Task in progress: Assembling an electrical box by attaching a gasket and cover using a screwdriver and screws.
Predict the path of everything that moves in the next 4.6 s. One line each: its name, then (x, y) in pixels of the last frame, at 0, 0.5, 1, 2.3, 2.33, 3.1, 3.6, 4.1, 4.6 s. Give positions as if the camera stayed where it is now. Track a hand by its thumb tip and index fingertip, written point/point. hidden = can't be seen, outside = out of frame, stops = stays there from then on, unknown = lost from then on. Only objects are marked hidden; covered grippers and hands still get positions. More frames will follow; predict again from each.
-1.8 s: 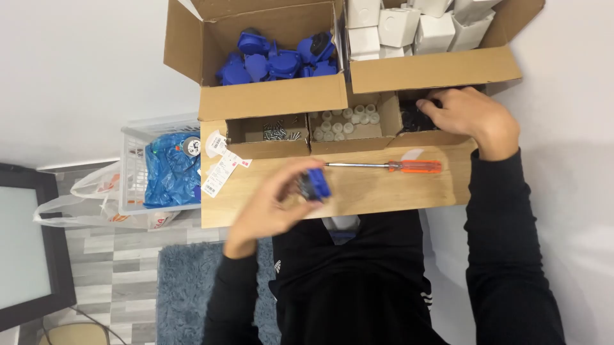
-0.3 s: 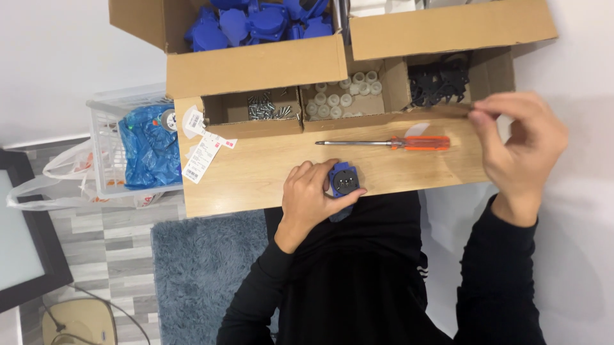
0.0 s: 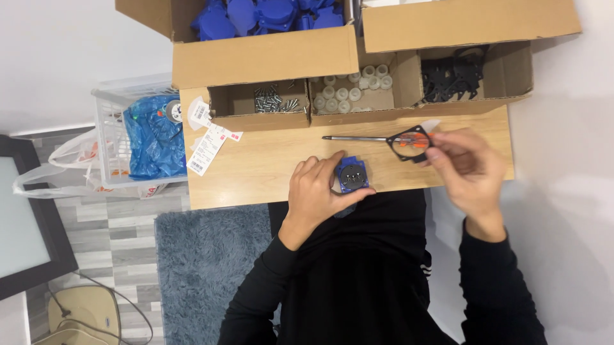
black rubber gasket: (411, 144) (355, 175) stops
left hand: (373, 190)/(340, 153) (351, 187)/(347, 171) (347, 183)/(351, 184) (347, 182)/(349, 183) (347, 182)/(350, 183) (345, 184)/(346, 185) (349, 194)/(345, 189) (357, 190)/(345, 160) (359, 189)/(344, 161)
right hand: (430, 155)/(438, 137) (377, 179)/(378, 171) (367, 185)/(367, 181) (365, 178)/(365, 179) (366, 178)/(365, 179) (366, 182)/(365, 182) stops

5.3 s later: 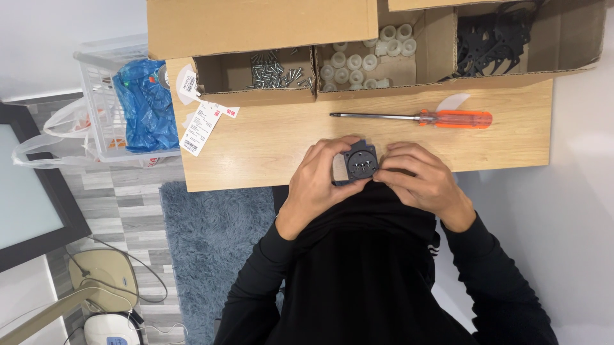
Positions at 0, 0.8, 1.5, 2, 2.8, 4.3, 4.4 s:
blue socket cover: (361, 162) (359, 167) (358, 178) (355, 180) (344, 171) (385, 164) (383, 164)
white electrical box: hidden hidden outside outside outside (382, 165) (379, 164)
left hand: (369, 175)/(351, 146) (368, 175)/(349, 150) (364, 180)/(349, 164) (361, 182)/(336, 157) (355, 177)/(332, 132) (384, 183)/(380, 138) (383, 185)/(379, 140)
right hand: (376, 171)/(374, 174) (376, 153)/(372, 149) (386, 156)/(382, 149) outside outside (362, 179)/(378, 123) (363, 179)/(379, 123)

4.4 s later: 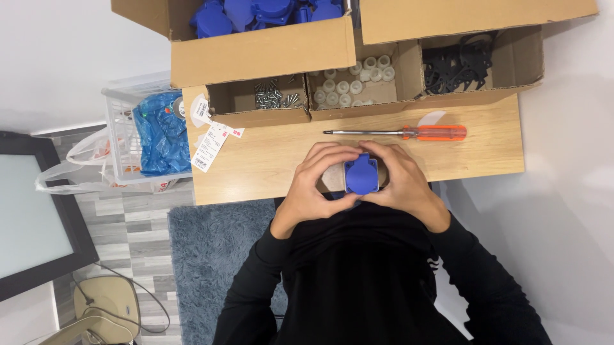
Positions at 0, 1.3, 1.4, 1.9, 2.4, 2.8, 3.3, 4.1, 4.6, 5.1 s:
blue socket cover: (362, 174) (362, 175) (363, 172) (364, 174) (365, 174) (365, 174) (364, 174) (364, 171) (340, 171) (345, 177)
white electrical box: (363, 177) (362, 177) (363, 175) (365, 177) (366, 177) (366, 176) (364, 177) (364, 174) (338, 175) (342, 177)
small white plastic plug: hidden hidden hidden hidden hidden hidden (402, 133) (404, 151) (391, 161) (371, 174)
left hand: (366, 195)/(360, 155) (369, 187)/(368, 154) (375, 182)/(372, 142) (425, 132)/(384, 80) (424, 111)/(375, 73) (426, 115)/(378, 75) (395, 202)/(403, 132) (390, 189)/(361, 162) (346, 193)/(336, 151) (350, 191)/(341, 156)
right hand: (352, 194)/(363, 142) (354, 191)/(362, 141) (354, 190)/(364, 142) (351, 192)/(363, 142) (351, 194)/(362, 142) (351, 194)/(362, 142) (410, 165)/(418, 134) (405, 157)/(413, 143) (391, 171)/(395, 154) (375, 180)/(377, 166)

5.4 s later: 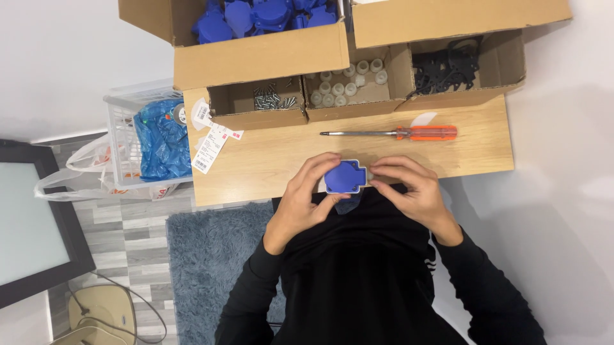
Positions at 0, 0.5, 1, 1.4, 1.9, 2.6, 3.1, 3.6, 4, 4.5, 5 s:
blue socket cover: (345, 177) (349, 181) (364, 190) (380, 201) (362, 181) stops
white electrical box: (342, 177) (347, 180) (363, 170) (372, 178) (353, 175) (357, 181) stops
orange-handled screwdriver: (390, 133) (390, 133) (390, 133) (390, 133) (390, 133) (402, 139) (378, 136) (288, 105) (276, 106) (296, 111) (357, 128)
left hand: (350, 191)/(341, 158) (354, 197)/(343, 162) (360, 194)/(361, 178) (359, 197)/(380, 198) (362, 190)/(353, 163) (380, 248)/(373, 236) (402, 314)/(420, 315) (408, 308)/(423, 314) (416, 308)/(429, 316) (418, 313)/(421, 315) (416, 302)/(424, 291)
right hand: (373, 181)/(373, 168) (377, 180)/(376, 171) (388, 169)/(377, 170) (395, 152)/(390, 192) (401, 151)/(407, 146) (434, 155)/(446, 139) (445, 157)/(496, 141) (343, 128)/(347, 115) (326, 124)/(325, 112) (338, 126)/(338, 113) (388, 140)/(409, 138)

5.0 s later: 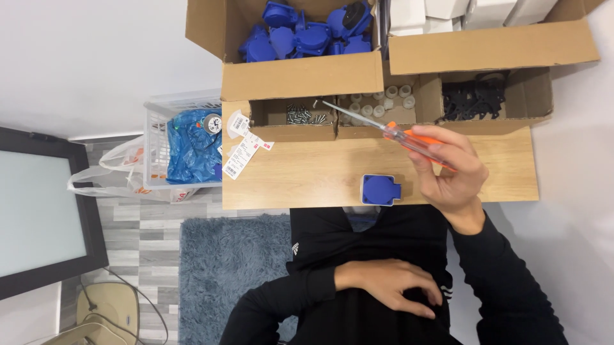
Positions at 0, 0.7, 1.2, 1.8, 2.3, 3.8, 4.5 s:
orange-handled screwdriver: (391, 131) (476, 166) (475, 179) (475, 182) (474, 181) (502, 167) (490, 169)
small metal screw: (316, 103) (356, 151) (351, 172) (349, 174) (345, 176) (379, 197) (406, 188)
left hand: (425, 315)/(434, 305) (337, 180)/(330, 156) (359, 178)/(358, 165) (358, 178)/(356, 166) (351, 181)/(352, 170) (384, 226)/(385, 182) (391, 217)/(389, 185)
right hand: (411, 151)/(431, 150) (542, 174)/(579, 166) (536, 183)/(576, 169) (538, 187)/(578, 171) (539, 185)/(576, 171) (563, 158)/(552, 131) (500, 172)/(568, 127)

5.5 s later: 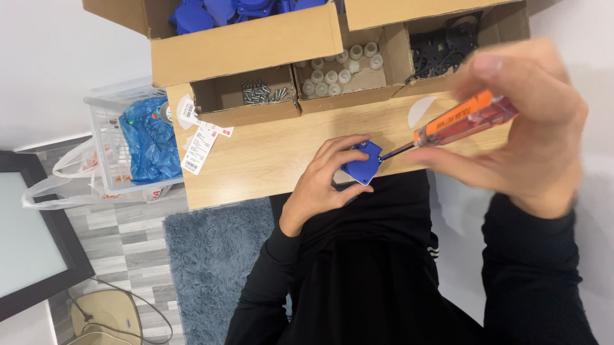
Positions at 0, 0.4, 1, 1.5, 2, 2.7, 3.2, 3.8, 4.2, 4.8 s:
orange-handled screwdriver: (441, 130) (447, 143) (455, 132) (450, 141) (457, 132) (457, 141) (454, 138) (449, 141) (445, 147) (446, 146)
right hand: (407, 147)/(473, 64) (450, 170)/(486, 91) (467, 146)/(507, 66) (419, 151)/(479, 88) (472, 157)/(504, 70) (411, 143)/(494, 84) (466, 164)/(496, 89) (435, 153)/(483, 91) (451, 172)/(479, 111) (434, 159)/(479, 112)

